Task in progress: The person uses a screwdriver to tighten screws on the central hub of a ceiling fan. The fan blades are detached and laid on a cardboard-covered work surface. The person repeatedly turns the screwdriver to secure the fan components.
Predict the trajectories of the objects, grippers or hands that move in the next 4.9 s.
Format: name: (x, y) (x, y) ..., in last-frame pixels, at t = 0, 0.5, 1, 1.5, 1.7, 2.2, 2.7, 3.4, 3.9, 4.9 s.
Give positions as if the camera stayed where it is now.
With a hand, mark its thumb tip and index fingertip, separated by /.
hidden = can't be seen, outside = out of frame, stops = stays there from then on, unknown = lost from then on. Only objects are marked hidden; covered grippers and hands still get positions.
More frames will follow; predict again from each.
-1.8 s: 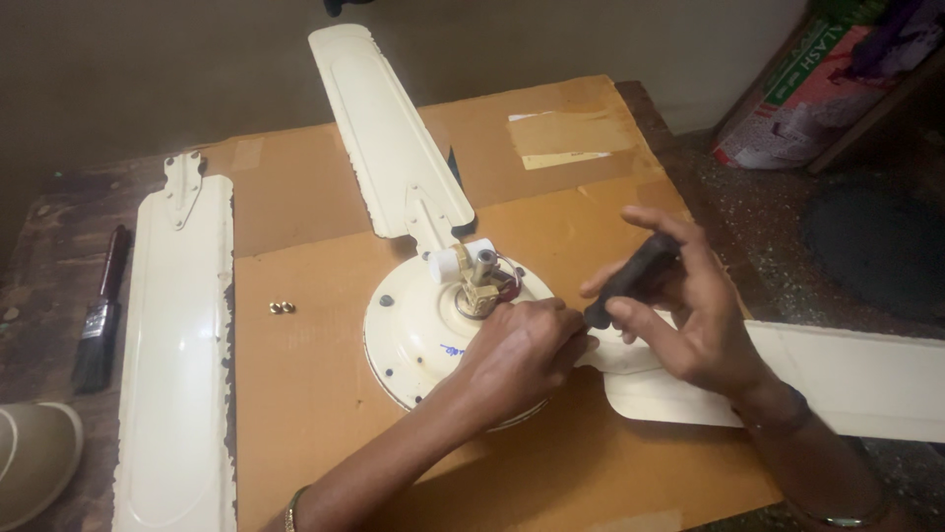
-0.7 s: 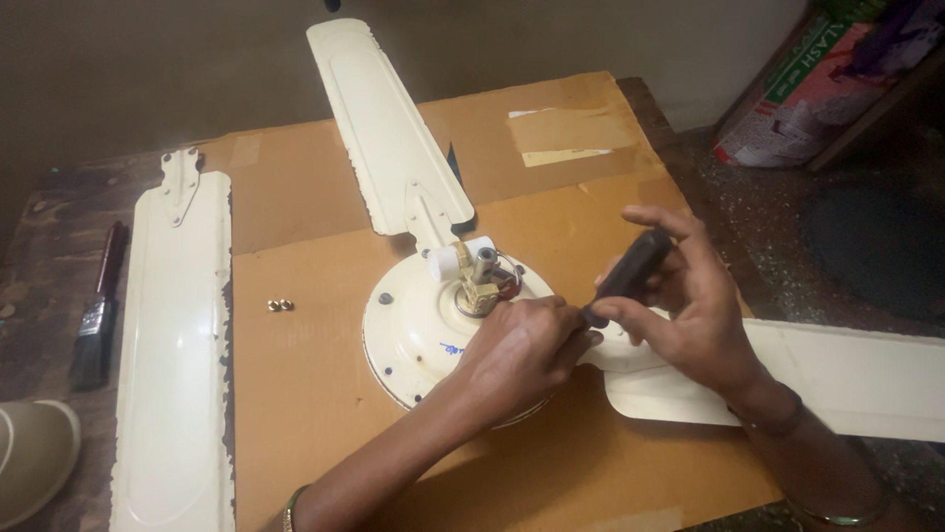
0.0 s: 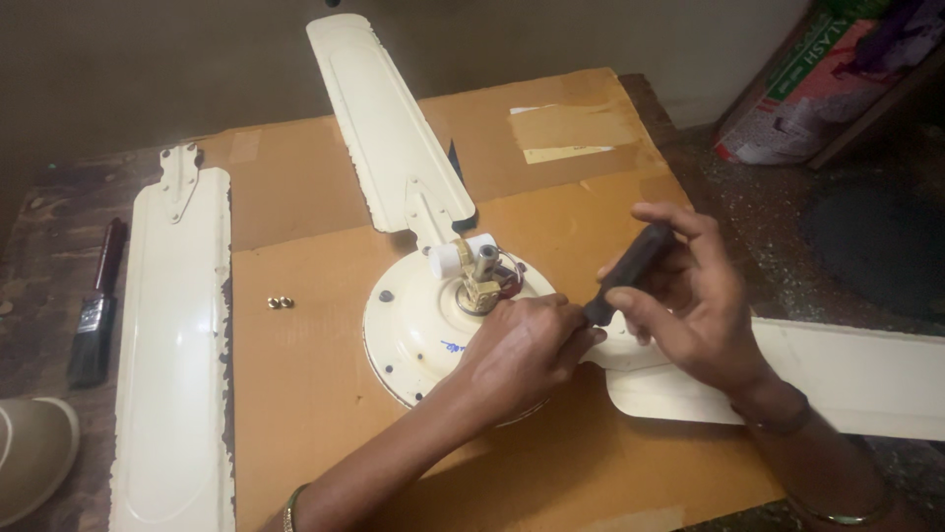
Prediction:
right hand: (621, 296)/(644, 209) (619, 290)/(648, 205) (620, 287)/(650, 198) (607, 301)/(634, 203) (615, 305)/(630, 205) (615, 301)/(633, 210) (606, 305)/(626, 217) (611, 310)/(618, 220) (615, 312)/(620, 222) (610, 316)/(614, 231)

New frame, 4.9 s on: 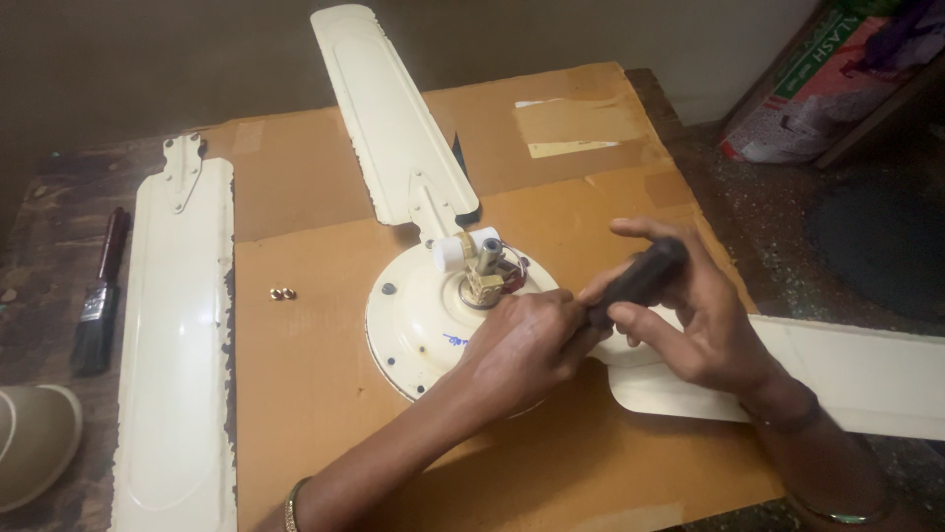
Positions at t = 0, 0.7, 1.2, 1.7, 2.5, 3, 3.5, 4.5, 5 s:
right hand: (616, 314)/(622, 228) (609, 313)/(626, 223) (611, 311)/(628, 221) (614, 310)/(629, 221) (613, 310)/(638, 220) (615, 293)/(640, 205) (618, 298)/(638, 207) (624, 295)/(636, 211) (627, 298)/(639, 211)

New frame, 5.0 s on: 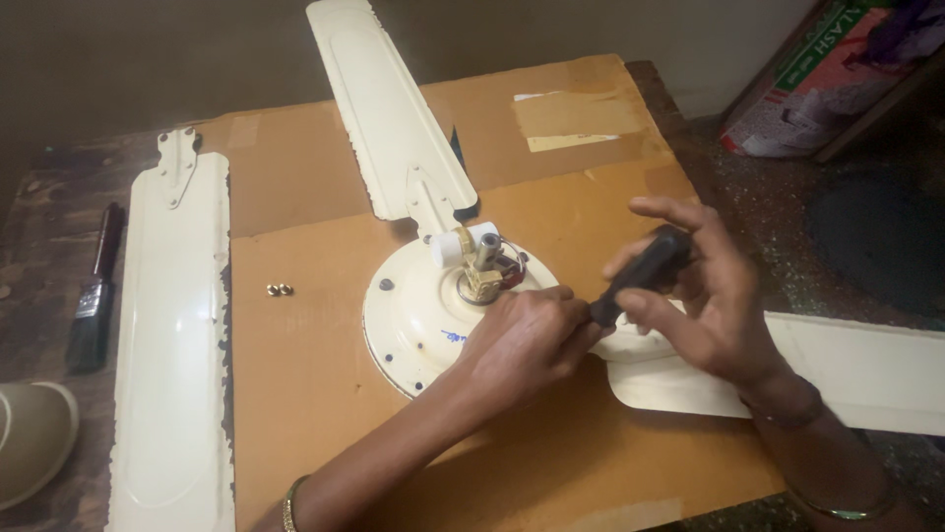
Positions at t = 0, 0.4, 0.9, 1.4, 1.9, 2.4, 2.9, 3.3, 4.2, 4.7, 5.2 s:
black-handled screwdriver: (632, 282) (635, 281) (636, 279) (637, 279) (647, 264) (640, 274) (643, 265) stops
left hand: (595, 331)/(569, 338) (595, 331)/(569, 338) (597, 329)/(573, 338) (596, 329)/(572, 338) (598, 334)/(579, 330) (593, 331)/(574, 330) (575, 331)/(571, 321) (566, 332)/(571, 321) stops
right hand: (627, 293)/(639, 206) (617, 292)/(642, 204) (621, 288)/(646, 204) (626, 283)/(649, 200) (641, 275)/(669, 185) (627, 294)/(657, 186) (622, 278)/(657, 180) (621, 279)/(654, 183) (630, 277)/(650, 187) stops

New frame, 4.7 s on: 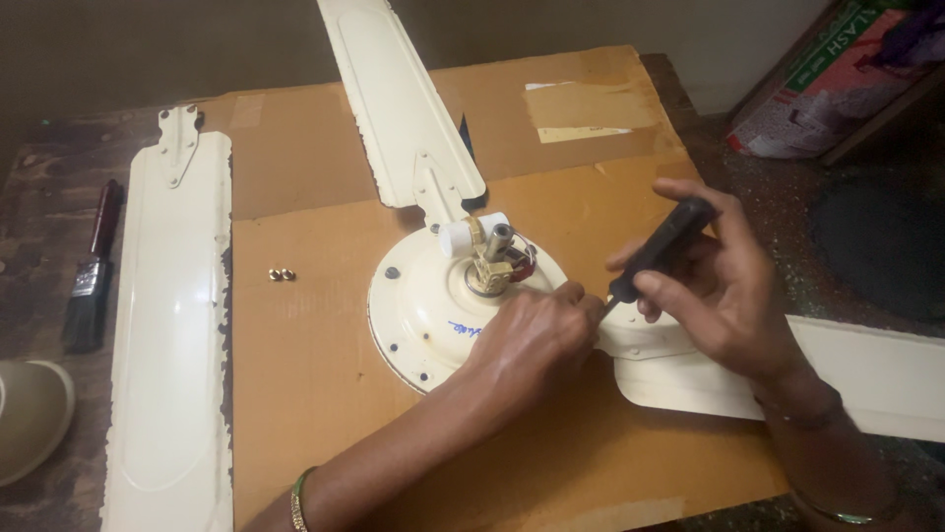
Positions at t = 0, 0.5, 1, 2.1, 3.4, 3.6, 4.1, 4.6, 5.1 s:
right hand: (645, 276)/(661, 190) (638, 277)/(662, 190) (636, 276)/(675, 185) (647, 264)/(670, 187) (638, 275)/(672, 184) (640, 285)/(668, 187) (646, 279)/(673, 192) (654, 268)/(689, 180) (643, 276)/(676, 183)

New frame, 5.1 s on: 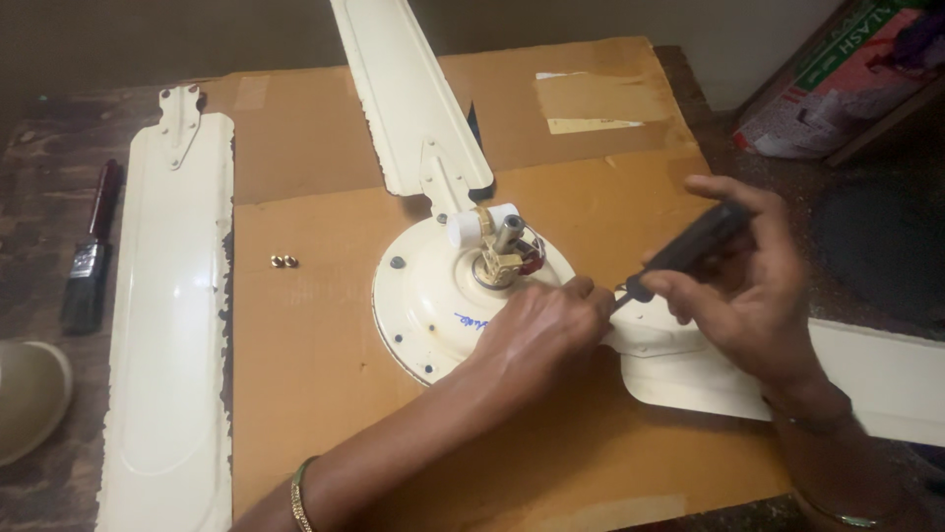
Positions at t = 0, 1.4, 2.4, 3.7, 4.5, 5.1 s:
black-handled screwdriver: (676, 260) (661, 275) (689, 266) (676, 263) (675, 266) (658, 278)
right hand: (657, 275)/(695, 182) (637, 298)/(660, 211) (657, 276)/(687, 196) (665, 276)/(691, 193) (658, 282)/(673, 203) (652, 298)/(663, 216)

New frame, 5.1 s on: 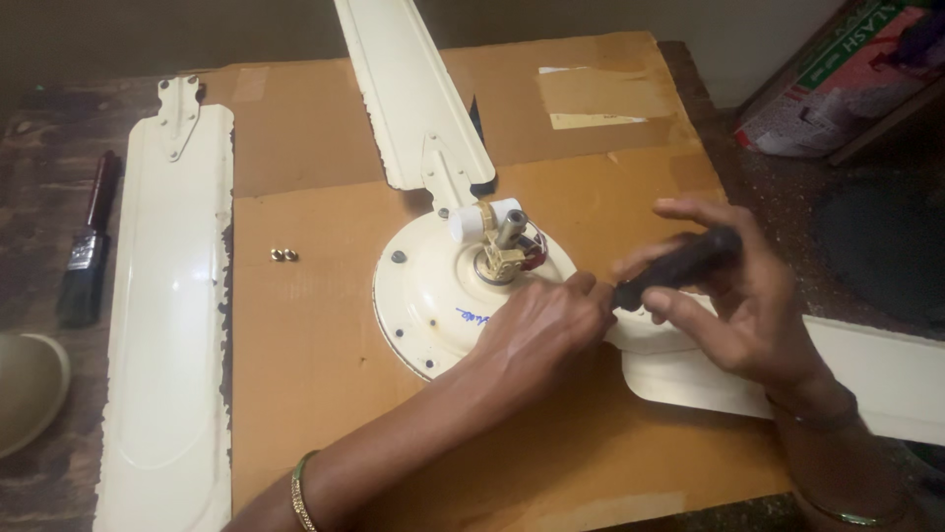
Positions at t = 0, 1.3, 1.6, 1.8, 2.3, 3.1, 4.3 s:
black-handled screwdriver: (661, 275) (694, 255) (683, 260) (694, 256) (689, 253) (673, 256) (679, 262)
right hand: (655, 295)/(668, 212) (661, 277)/(682, 198) (650, 294)/(667, 213) (651, 293)/(667, 207) (651, 284)/(665, 209) (651, 290)/(659, 220) (652, 298)/(652, 247)

